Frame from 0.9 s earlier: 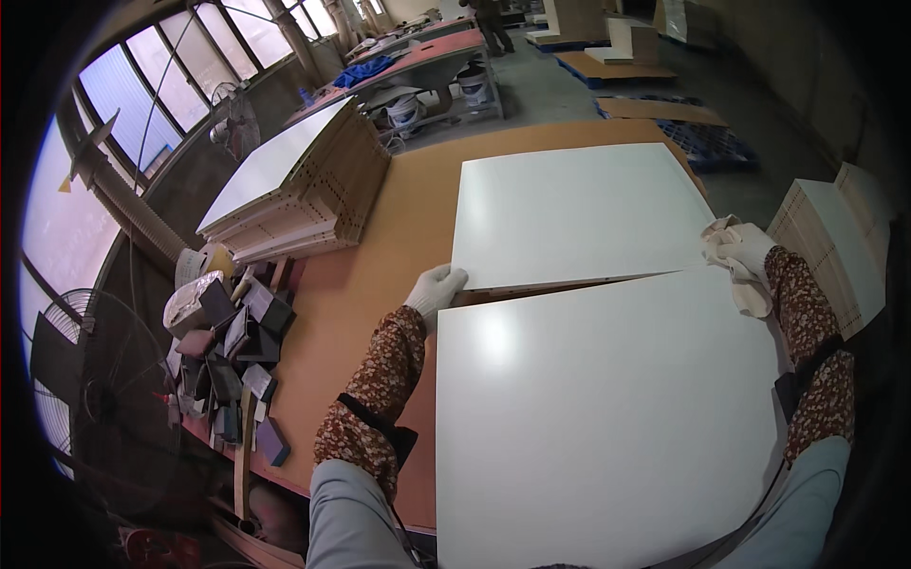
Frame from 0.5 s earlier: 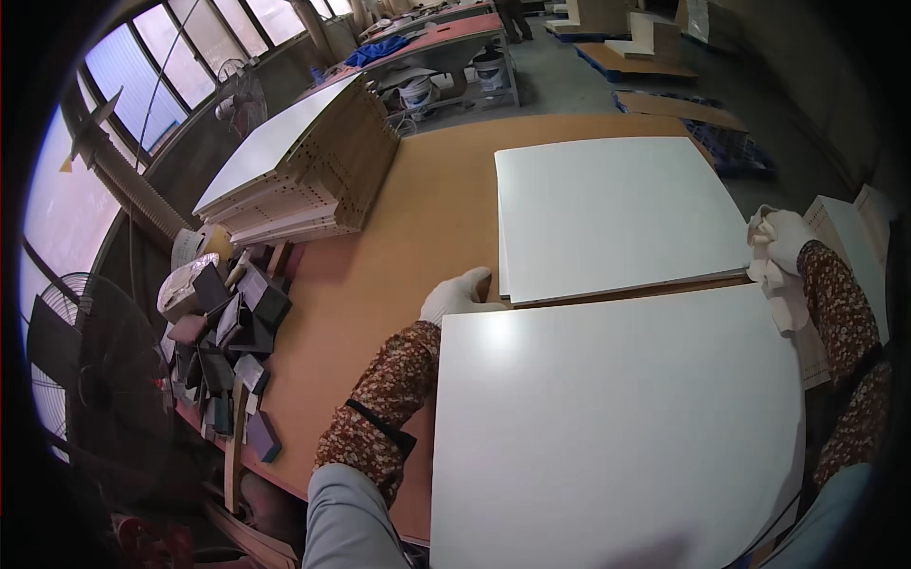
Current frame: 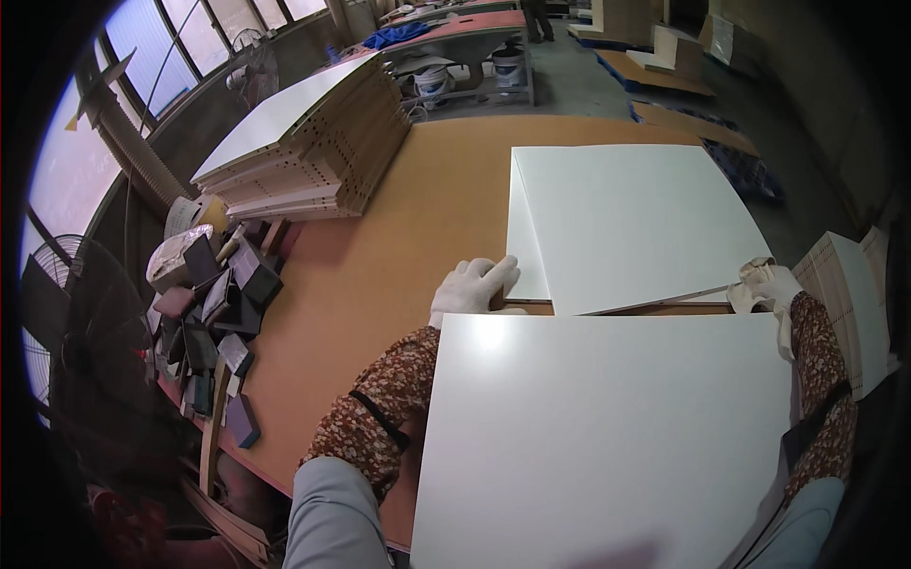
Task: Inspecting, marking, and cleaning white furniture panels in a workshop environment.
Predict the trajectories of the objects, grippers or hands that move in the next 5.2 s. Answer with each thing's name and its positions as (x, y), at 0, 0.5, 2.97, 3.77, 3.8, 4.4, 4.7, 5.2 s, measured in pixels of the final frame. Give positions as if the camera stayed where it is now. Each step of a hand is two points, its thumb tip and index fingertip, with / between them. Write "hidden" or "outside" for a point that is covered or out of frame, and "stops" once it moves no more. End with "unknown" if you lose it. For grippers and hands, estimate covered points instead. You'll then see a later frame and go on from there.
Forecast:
white furniture panel: (638, 228) (640, 228) (626, 223) (624, 217) (620, 220) (631, 222) stops
cream wiping cloth: (756, 294) (788, 284) (767, 274) (773, 270) (767, 270) (816, 269) (814, 354) (680, 492)
left hand: (521, 309)/(515, 262) (509, 309)/(506, 268) (518, 302)/(512, 289) (516, 295)/(510, 289) (513, 296)/(508, 291) (515, 293)/(509, 283) (464, 307)/(462, 292) (386, 518)/(418, 478)
right hand: (757, 295)/(755, 283) (797, 260)/(795, 250) (770, 289)/(771, 291) (778, 293)/(776, 286) (774, 292)/(774, 287) (825, 248)/(821, 238) (817, 336)/(810, 315) (638, 547)/(668, 492)

